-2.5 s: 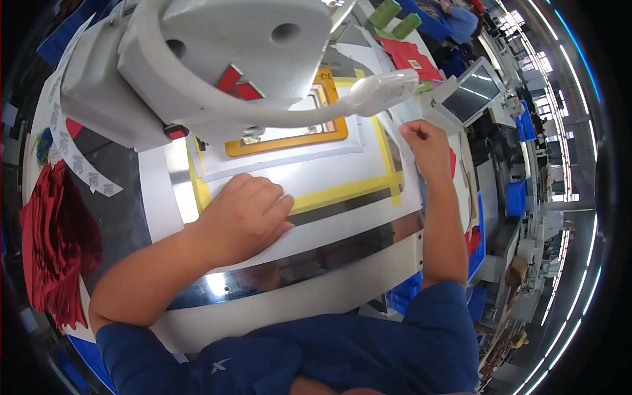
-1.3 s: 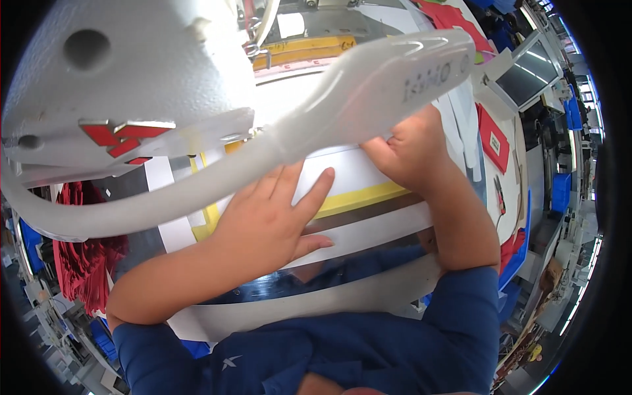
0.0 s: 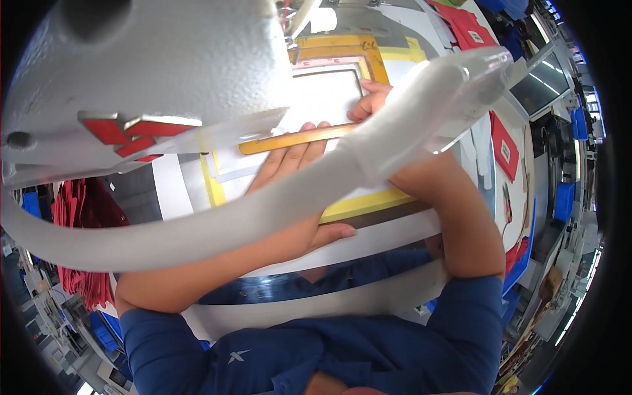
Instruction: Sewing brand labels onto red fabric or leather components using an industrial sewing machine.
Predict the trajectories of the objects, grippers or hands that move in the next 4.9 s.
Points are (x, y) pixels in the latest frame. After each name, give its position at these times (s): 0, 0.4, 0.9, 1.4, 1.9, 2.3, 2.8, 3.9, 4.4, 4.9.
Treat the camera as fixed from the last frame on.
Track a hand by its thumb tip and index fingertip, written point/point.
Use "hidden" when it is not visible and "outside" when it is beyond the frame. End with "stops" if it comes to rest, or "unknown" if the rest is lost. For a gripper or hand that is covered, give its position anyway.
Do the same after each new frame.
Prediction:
large red fabric panel: hidden hidden (59, 258) (65, 257) (69, 247) (151, 164) (173, 161) (311, 99) (312, 112) (380, 136)
left hand: (348, 229)/(355, 158) (306, 236)/(301, 167) (128, 251)/(106, 235) (68, 259)/(63, 249) (56, 238)/(52, 231) (239, 239)/(214, 187) (238, 246)/(200, 187) (256, 222)/(230, 164) (265, 243)/(260, 185) (265, 250)/(250, 189)
right hand: (374, 131)/(361, 116) (366, 134)/(358, 119) (332, 138)/(310, 123) (349, 143)/(338, 117) (323, 201)/(313, 174) (276, 236)/(263, 207) (280, 215)/(279, 184) (410, 164)/(412, 143) (412, 179)/(419, 174) (422, 169)/(432, 167)

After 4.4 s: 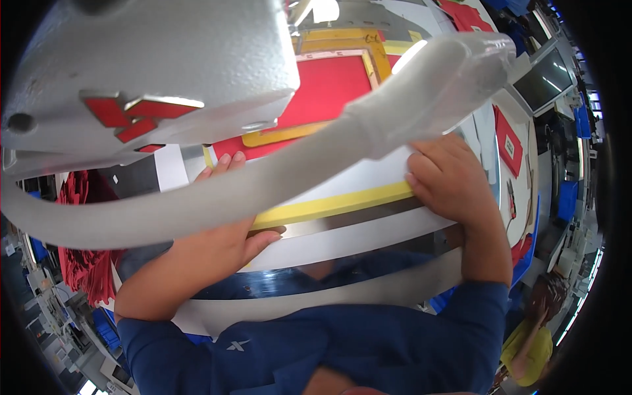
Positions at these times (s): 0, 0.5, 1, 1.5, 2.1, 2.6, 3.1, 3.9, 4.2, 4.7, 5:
large red fabric panel: (314, 102) (380, 126) (287, 89) (313, 120) (314, 121) (321, 105) (311, 101) (320, 138) stops
small red piece with white brand label: (509, 144) (509, 144) (509, 144) (509, 144) (509, 144) (509, 144) (509, 144) (497, 133) (516, 136) (432, 110) (301, 97)
left hand: (267, 234)/(262, 175) (267, 241)/(251, 179) (268, 241)/(251, 181) (286, 237)/(267, 173) (273, 238)/(251, 176) (258, 222)/(243, 169) (275, 233)/(247, 166) (237, 190)/(209, 132) (301, 208)/(285, 154) (287, 199)/(269, 148) (283, 193)/(268, 138)
right hand: (415, 171)/(422, 166) (425, 160)/(435, 159) (410, 173)/(415, 167) (420, 175)/(431, 170) (417, 180)/(427, 170) (417, 181)/(427, 175) (414, 178)/(424, 171) (504, 143)/(505, 131) (527, 140)/(528, 132) (326, 88)/(318, 78) (317, 81)/(300, 71)

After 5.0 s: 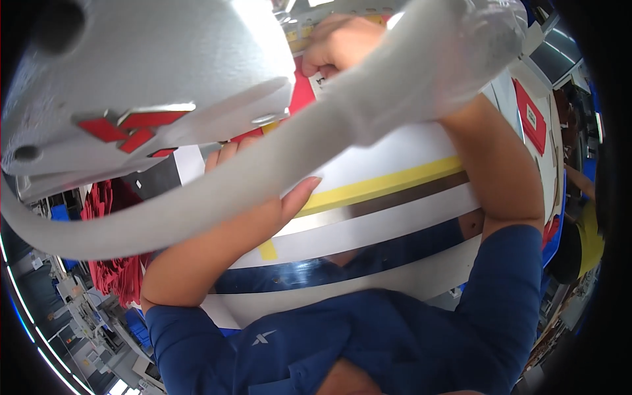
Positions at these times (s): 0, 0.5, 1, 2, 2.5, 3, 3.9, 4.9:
small red piece with white brand label: (314, 85) (312, 94) (310, 101) (314, 101) (323, 94) (320, 92) (319, 94) hidden
left hand: (306, 184)/(285, 130) (303, 182)/(282, 122) (298, 186)/(276, 120) (312, 190)/(282, 122) (314, 191)/(281, 121) (309, 187)/(280, 119) (317, 189)/(280, 119) (340, 212)/(310, 138)
right hand: (329, 67)/(309, 60) (319, 85)/(307, 81) (295, 76)/(278, 73) (295, 73)/(268, 70) (302, 76)/(276, 76) (301, 73)/(274, 71) (305, 88)/(276, 84) (304, 82)/(285, 80)

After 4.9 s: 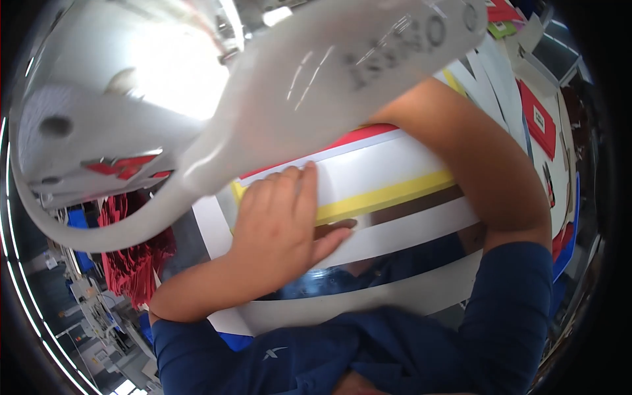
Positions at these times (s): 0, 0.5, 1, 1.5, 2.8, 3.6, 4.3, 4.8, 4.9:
small red piece with white brand label: hidden hidden (317, 126) (309, 128) (312, 137) (325, 155) (316, 164) (321, 163) (308, 157)
left hand: (337, 229)/(306, 158) (378, 225)/(352, 147) (379, 219)/(354, 146) (382, 220)/(354, 143) (376, 252)/(360, 169) (369, 279)/(370, 206) (332, 247)/(317, 180) (337, 265)/(326, 188) (335, 266)/(325, 191)
right hand: (302, 102)/(285, 99) (325, 106)/(317, 97) (323, 103)/(316, 99) (305, 99)/(297, 90) (327, 127)/(317, 118) (344, 150)/(317, 137) (329, 159)/(321, 152) (326, 152)/(304, 129) (316, 152)/(296, 131)

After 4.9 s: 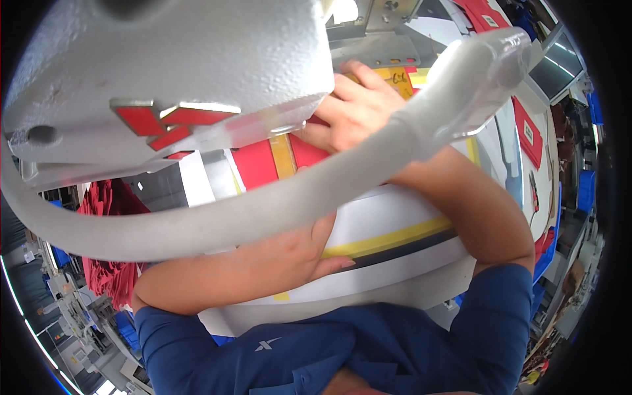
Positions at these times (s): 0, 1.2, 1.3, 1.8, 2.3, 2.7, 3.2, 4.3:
small red piece with white brand label: (316, 151) (317, 116) (323, 121) (350, 141) (347, 141) (349, 138) (321, 128) (398, 134)
left hand: (338, 262)/(332, 186) (346, 262)/(340, 196) (346, 262)/(340, 195) (346, 261)/(344, 193) (345, 260)/(341, 193) (344, 260)/(347, 194) (342, 261)/(338, 196) (379, 147)/(372, 130)
right hand: (324, 146)/(304, 123) (330, 137)/(309, 124) (336, 130)/(316, 117) (413, 120)/(413, 113) (406, 127)/(404, 111) (406, 127)/(399, 104) (407, 126)/(404, 104) (406, 99)/(403, 89)

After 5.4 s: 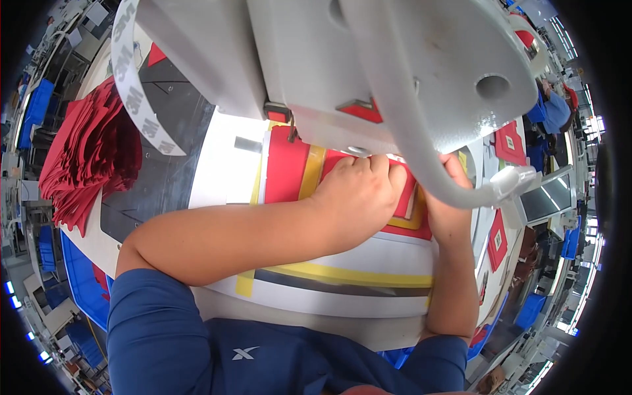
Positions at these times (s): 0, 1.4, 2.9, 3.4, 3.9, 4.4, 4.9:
small red piece with white brand label: (405, 193) (359, 169) (344, 156) (389, 192) (380, 193) (382, 192) (386, 201)
left hand: (369, 195)/(375, 185) (378, 236)/(393, 221) (374, 246)/(395, 208) (380, 244)/(397, 195) (381, 216)/(400, 168) (384, 210)/(400, 165) (374, 228)/(389, 177)
right hand: (414, 171)/(423, 154) (418, 173)/(415, 176) (410, 169)/(417, 170) (417, 162)/(418, 158) (421, 161)/(417, 162) (420, 165)/(415, 166) (398, 215)/(404, 196)

